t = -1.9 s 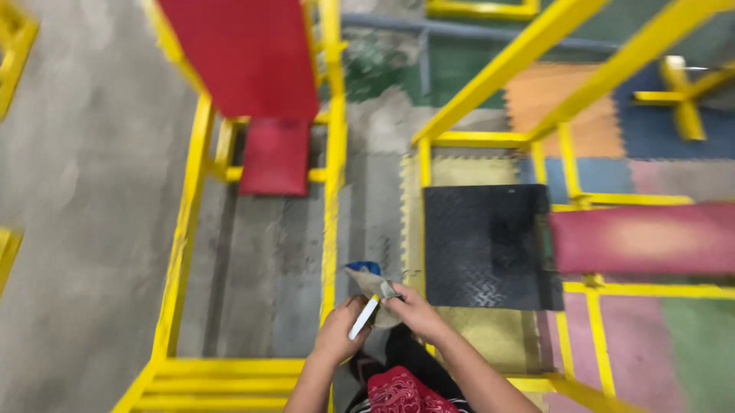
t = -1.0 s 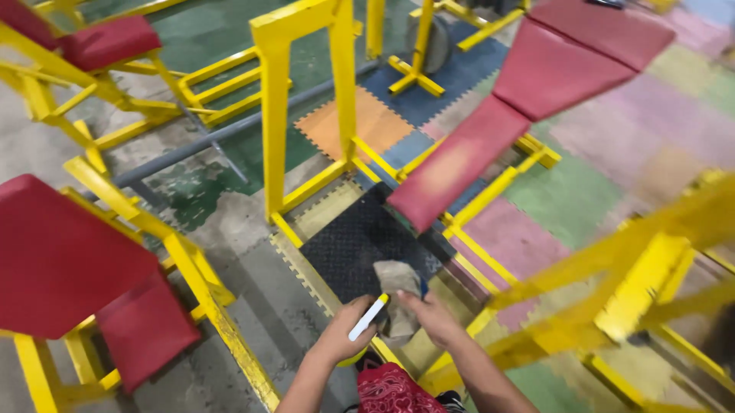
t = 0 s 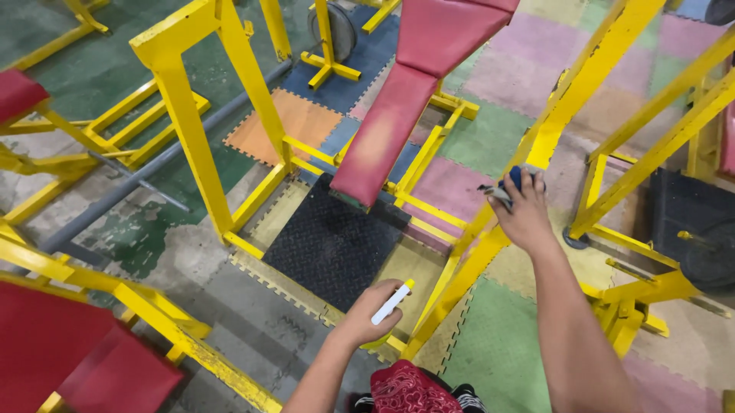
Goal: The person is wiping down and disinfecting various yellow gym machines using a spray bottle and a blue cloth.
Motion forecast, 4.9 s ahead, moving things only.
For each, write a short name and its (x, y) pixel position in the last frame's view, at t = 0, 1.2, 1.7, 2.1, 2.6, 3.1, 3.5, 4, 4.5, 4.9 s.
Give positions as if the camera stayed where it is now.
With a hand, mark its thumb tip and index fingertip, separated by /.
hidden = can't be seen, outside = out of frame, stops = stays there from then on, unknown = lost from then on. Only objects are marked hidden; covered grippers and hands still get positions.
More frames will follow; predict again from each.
yellow spray bottle with white trigger head: (389, 306) (541, 254) (550, 241) (545, 233) (536, 248) (524, 255) (533, 251) (550, 239) (545, 233) (546, 234)
blue and grey cloth: (511, 185) (532, 138) (539, 163) (520, 141) (523, 159) (530, 174) (525, 152) (538, 142) (538, 138) (523, 142)
left hand: (398, 313)/(404, 291) (553, 248)/(558, 233) (564, 230)/(561, 213) (559, 220)/(549, 201) (553, 238)/(546, 213) (544, 241)/(539, 225) (551, 238)/(541, 219) (567, 227)/(551, 213) (559, 225)/(543, 212) (559, 223)/(545, 209)
right hand: (491, 202)/(503, 177) (522, 156)/(521, 142) (540, 194)/(526, 174) (524, 154)/(521, 141) (533, 183)/(525, 165) (529, 197)/(519, 181) (513, 171)/(505, 159) (526, 158)/(523, 147) (534, 164)/(534, 143) (509, 153)/(507, 149)

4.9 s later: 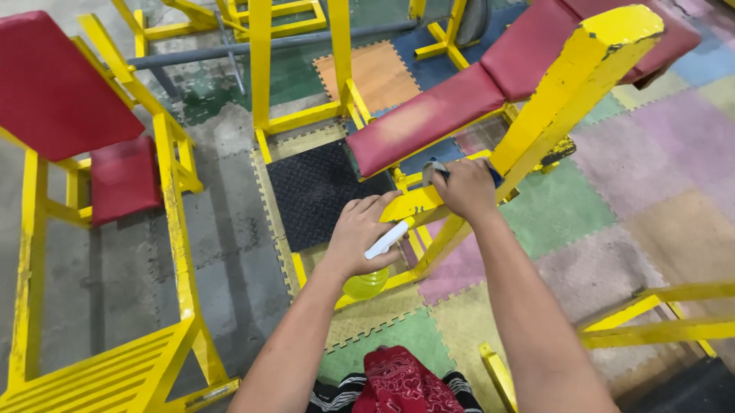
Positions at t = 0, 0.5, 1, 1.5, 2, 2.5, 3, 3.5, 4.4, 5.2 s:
yellow spray bottle with white trigger head: (378, 255) (376, 259) (303, 321) (291, 330) (279, 336) (262, 345) (257, 340) (258, 335) (251, 323) (286, 291)
blue and grey cloth: (457, 173) (443, 177) (369, 223) (364, 235) (358, 257) (346, 278) (329, 301) (319, 319) (338, 281) (375, 220)
left hand: (397, 255)/(399, 235) (395, 258)/(397, 236) (311, 315)/(315, 294) (301, 324)/(302, 305) (289, 328)/(290, 307) (273, 342)/(268, 320) (264, 336)/(255, 320) (265, 333)/(258, 319) (260, 322)/(253, 299) (297, 288)/(305, 262)
right hand: (433, 174)/(440, 172) (423, 203)/(424, 182) (355, 266)/(336, 239) (356, 253)/(351, 227) (355, 277)/(330, 257) (343, 278)/(340, 264) (326, 303)/(324, 292) (317, 320)/(316, 311) (329, 290)/(332, 278) (368, 229)/(382, 193)

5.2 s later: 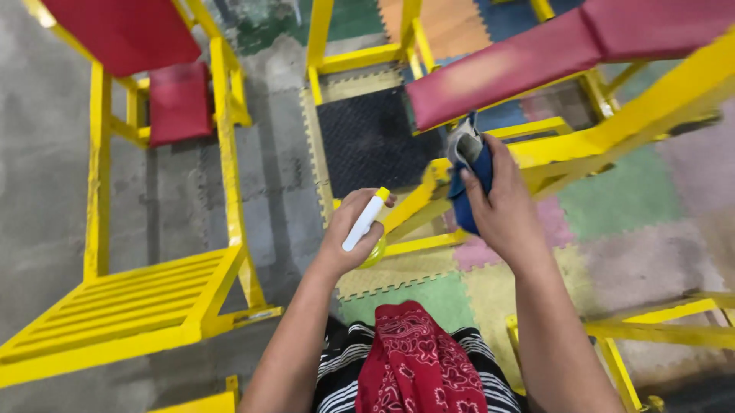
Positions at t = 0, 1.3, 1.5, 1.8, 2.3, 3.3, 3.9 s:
yellow spray bottle with white trigger head: (364, 226) (453, 210) (453, 208) (449, 209) (448, 214) (444, 214) (477, 197)
blue and grey cloth: (469, 166) (481, 160) (484, 159) (484, 147) (504, 148) (496, 163) (536, 171)
left hand: (375, 226)/(387, 201) (464, 212)/(466, 187) (457, 215)/(466, 183) (455, 220)/(466, 187) (453, 224)/(463, 194) (458, 219)/(459, 196) (488, 205)/(487, 172)
right hand: (461, 175)/(480, 138) (475, 156)/(477, 141) (475, 133)/(484, 137) (479, 129)/(485, 128) (507, 147)/(512, 141) (497, 182)/(493, 160) (539, 176)/(545, 155)

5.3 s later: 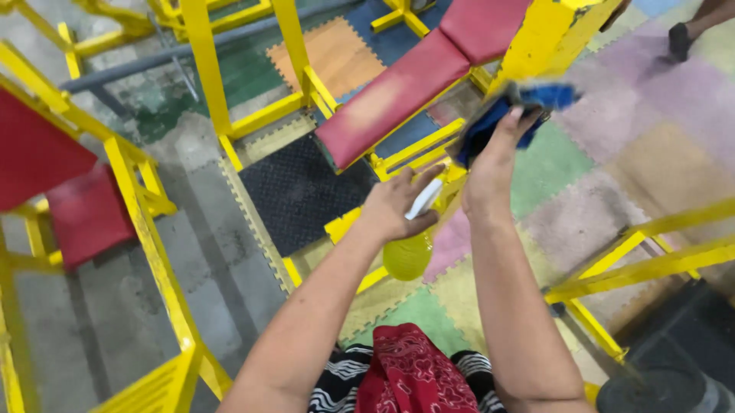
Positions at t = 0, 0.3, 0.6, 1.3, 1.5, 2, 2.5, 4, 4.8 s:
yellow spray bottle with white trigger head: (415, 226) (410, 233) (408, 234) (420, 226) (425, 221) (455, 206) (455, 206) (452, 209) (460, 203)
blue and grey cloth: (511, 112) (504, 112) (498, 116) outside outside (526, 132) (560, 62) (481, 184) (479, 191)
left hand: (434, 218)/(438, 165) (435, 224)/(437, 169) (431, 225)/(432, 170) (436, 216)/(438, 165) (440, 214)/(440, 164) (471, 201)/(450, 152) (471, 200)/(452, 151) (465, 211)/(453, 154) (467, 209)/(457, 153)
right hand: (520, 116)/(536, 99) (479, 123)/(543, 105) (482, 121)/(544, 104) outside outside (515, 122)/(516, 98) (602, 21)/outside (488, 169)/(480, 161) (460, 197)/(466, 179)

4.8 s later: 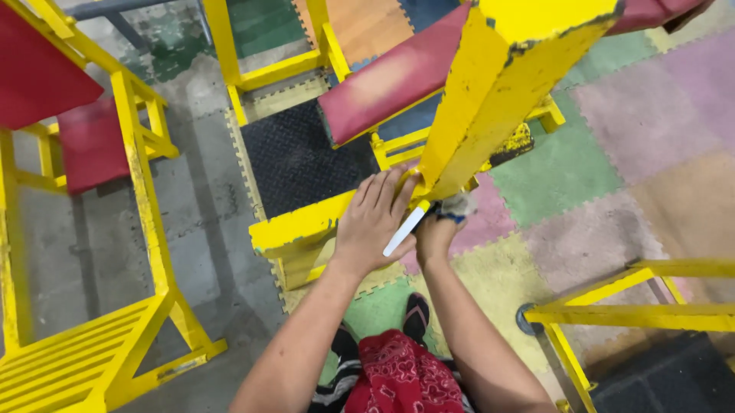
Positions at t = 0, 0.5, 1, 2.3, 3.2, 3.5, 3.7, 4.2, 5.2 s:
yellow spray bottle with white trigger head: (403, 232) (405, 230) (398, 236) (194, 342) outside outside outside outside outside
blue and grey cloth: (452, 209) (431, 225) (452, 202) (209, 253) outside outside outside outside outside
left hand: (412, 238)/(410, 176) (417, 237)/(410, 172) (409, 241)/(407, 180) (206, 335)/(194, 317) outside outside outside outside outside
right hand: (432, 212)/(442, 193) (424, 209)/(420, 202) (441, 196)/(436, 186) (219, 252)/(212, 247) outside outside outside outside outside

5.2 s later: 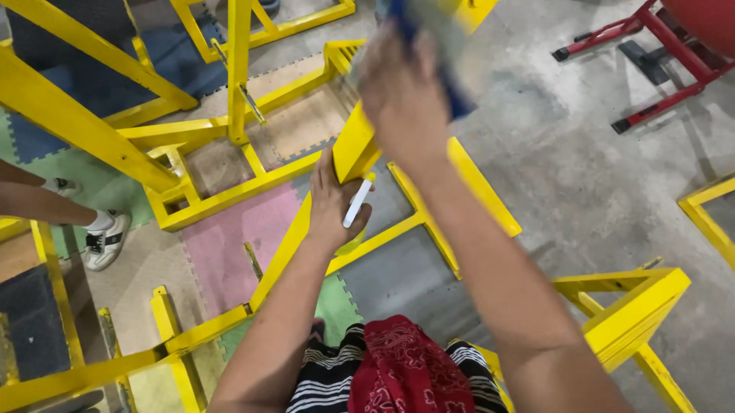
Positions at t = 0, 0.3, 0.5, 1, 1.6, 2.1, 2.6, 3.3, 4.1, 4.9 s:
yellow spray bottle with white trigger head: (356, 209) (353, 213) (350, 207) (342, 219) (351, 213) (335, 257) (365, 264) (464, 267) (560, 276) (623, 378)
blue and grey cloth: (434, 52) (364, 113) (514, 49) (360, 139) (427, 64) (340, 173) (410, 130) (499, 231) (660, 290) (688, 406)
left hand: (365, 212)/(368, 187) (363, 210)/(366, 184) (356, 210)/(363, 189) (358, 215)/(353, 170) (360, 213)/(359, 185) (344, 256)/(340, 235) (373, 261)/(369, 237) (486, 261)/(493, 243) (568, 286)/(587, 273) (623, 396)/(640, 386)
right hand: (373, 99)/(371, 69) (356, 161)/(340, 139) (399, 70)/(401, 52) (347, 181)/(323, 140) (366, 96)/(367, 67) (343, 205)/(316, 181) (400, 171)/(393, 148) (498, 236)/(498, 222) (685, 308)/(661, 296) outside/(681, 401)

